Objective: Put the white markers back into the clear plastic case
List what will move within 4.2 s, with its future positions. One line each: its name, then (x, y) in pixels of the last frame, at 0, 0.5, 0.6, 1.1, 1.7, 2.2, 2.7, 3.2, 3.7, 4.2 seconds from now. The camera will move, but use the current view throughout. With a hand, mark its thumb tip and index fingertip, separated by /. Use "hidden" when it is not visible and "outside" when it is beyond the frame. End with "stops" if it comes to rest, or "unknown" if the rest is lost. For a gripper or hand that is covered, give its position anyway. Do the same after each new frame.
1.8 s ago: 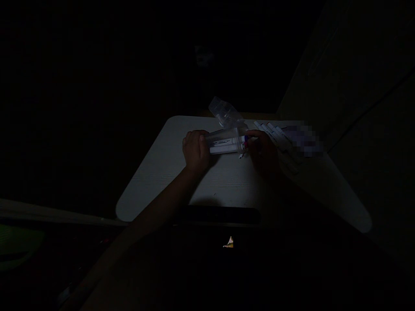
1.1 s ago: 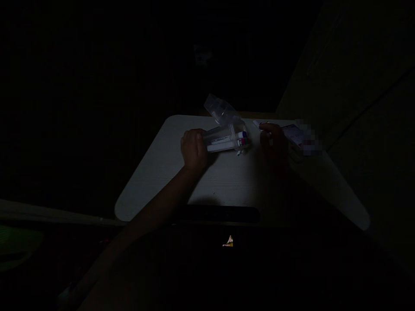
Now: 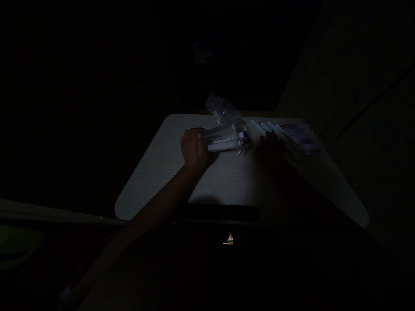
white marker with green tip: hidden hidden hidden hidden hidden hidden (267, 138) (267, 137) (268, 135) (298, 113)
right hand: (259, 147)/(260, 139) (257, 148)/(257, 141) (256, 148)/(257, 142) (259, 148)/(254, 145) (261, 147)/(253, 142) (262, 137)/(254, 130) (269, 124)/(265, 112) (266, 129)/(264, 113) (266, 132)/(269, 109) (299, 112)/(333, 85)

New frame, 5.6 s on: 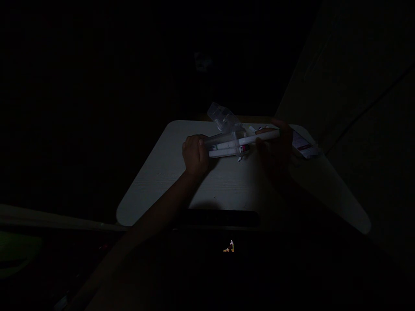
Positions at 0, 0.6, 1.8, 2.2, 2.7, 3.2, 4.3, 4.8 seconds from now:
white marker with green tip: (250, 139) (241, 143) (228, 147) (226, 147) stops
right hand: (258, 140)/(269, 122) (252, 143)/(257, 128) (245, 147)/(233, 139) (244, 148)/(233, 142) (259, 140)/(254, 131) (259, 153)/(258, 143) (266, 150)/(264, 141) (268, 148)/(266, 145)

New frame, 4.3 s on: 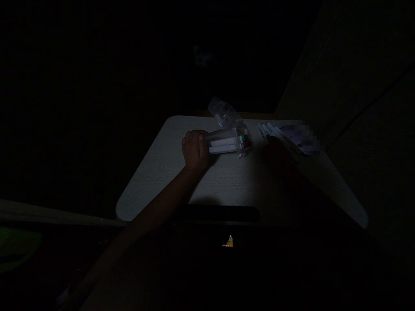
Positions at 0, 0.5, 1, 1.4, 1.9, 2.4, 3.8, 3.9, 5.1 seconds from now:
white marker with yellow tip: (266, 139) (266, 138) (274, 125) (293, 117) (292, 112) (282, 117) (253, 131) (250, 132) (234, 139)
right hand: (266, 146)/(265, 138) (268, 144)/(266, 141) (280, 125)/(280, 122) (308, 105)/(306, 99) (317, 101)/(316, 86) (304, 107)/(308, 89) (284, 121)/(279, 110) (280, 123)/(275, 111) (254, 135)/(245, 119)

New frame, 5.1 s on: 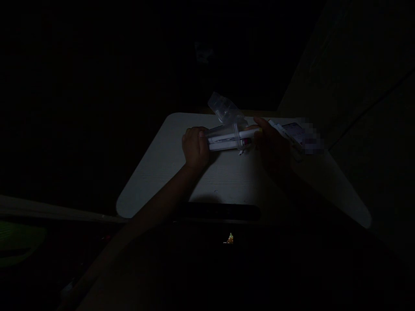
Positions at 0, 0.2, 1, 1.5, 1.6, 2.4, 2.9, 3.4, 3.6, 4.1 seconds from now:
white marker with yellow tip: (236, 136) (236, 136) (231, 138) (229, 139) (229, 139) (224, 139) stops
right hand: (257, 132)/(247, 115) (255, 133)/(246, 116) (249, 140)/(234, 126) (246, 142)/(236, 117) (245, 143)/(234, 120) (242, 146)/(228, 129) (243, 145)/(233, 126) (260, 144)/(266, 131) (260, 145)/(266, 136) (259, 147)/(257, 145)

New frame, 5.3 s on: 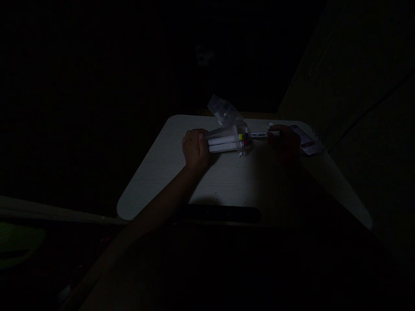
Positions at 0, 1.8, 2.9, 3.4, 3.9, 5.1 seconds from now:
white marker with blue tip: (267, 135) (247, 131) (234, 134) (230, 135) stops
white marker with teal tip: (281, 135) (281, 135) (281, 135) (281, 135) (281, 135) (267, 144)
right hand: (269, 133)/(268, 128) (266, 129)/(266, 113) (250, 132)/(249, 123) (250, 130)/(248, 125) (252, 131)/(246, 131) (258, 148)/(257, 140)

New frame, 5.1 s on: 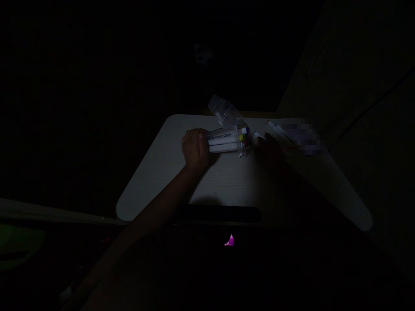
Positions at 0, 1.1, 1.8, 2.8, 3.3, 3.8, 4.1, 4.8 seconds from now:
white marker with teal tip: (267, 143) (263, 147) (265, 143) (297, 110) (273, 120) (265, 124) (257, 126) (249, 127)
right hand: (258, 147)/(256, 139) (260, 147)/(259, 144) (260, 144)/(258, 139) (314, 97)/(341, 80) (291, 110)/(303, 99) (280, 117)/(291, 106) (273, 120)/(280, 109) (264, 126)/(271, 110)

